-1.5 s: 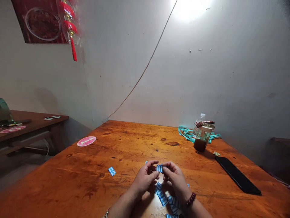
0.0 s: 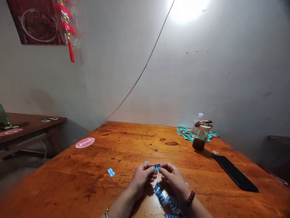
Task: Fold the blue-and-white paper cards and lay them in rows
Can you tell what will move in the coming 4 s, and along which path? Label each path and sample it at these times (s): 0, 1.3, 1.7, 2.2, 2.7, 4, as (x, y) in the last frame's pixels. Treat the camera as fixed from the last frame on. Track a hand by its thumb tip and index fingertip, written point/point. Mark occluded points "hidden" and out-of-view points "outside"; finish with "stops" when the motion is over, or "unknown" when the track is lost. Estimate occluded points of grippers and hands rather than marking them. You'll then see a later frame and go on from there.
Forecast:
blue-and-white paper card: (157, 168) (177, 168) stops
blue-and-white paper card: (162, 199) (162, 199) (162, 199) (162, 199) (161, 196) (161, 176)
left hand: (157, 166)/(155, 168) (155, 165)/(154, 165) (155, 166)/(156, 166) (163, 197)/(160, 187) (162, 190)/(161, 191) (162, 174)/(162, 173)
right hand: (161, 166)/(162, 169) (181, 164)/(178, 165) (180, 164)/(177, 161) (176, 192)/(171, 184) (173, 196)/(172, 195) (163, 177)/(167, 177)

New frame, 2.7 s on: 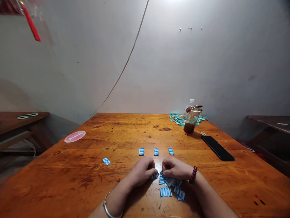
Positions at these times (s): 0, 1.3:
blue-and-white paper card: (155, 176) (154, 159)
left hand: (156, 170)/(155, 171) (155, 158)/(155, 157)
right hand: (165, 174)/(165, 173) (156, 160)/(160, 160)

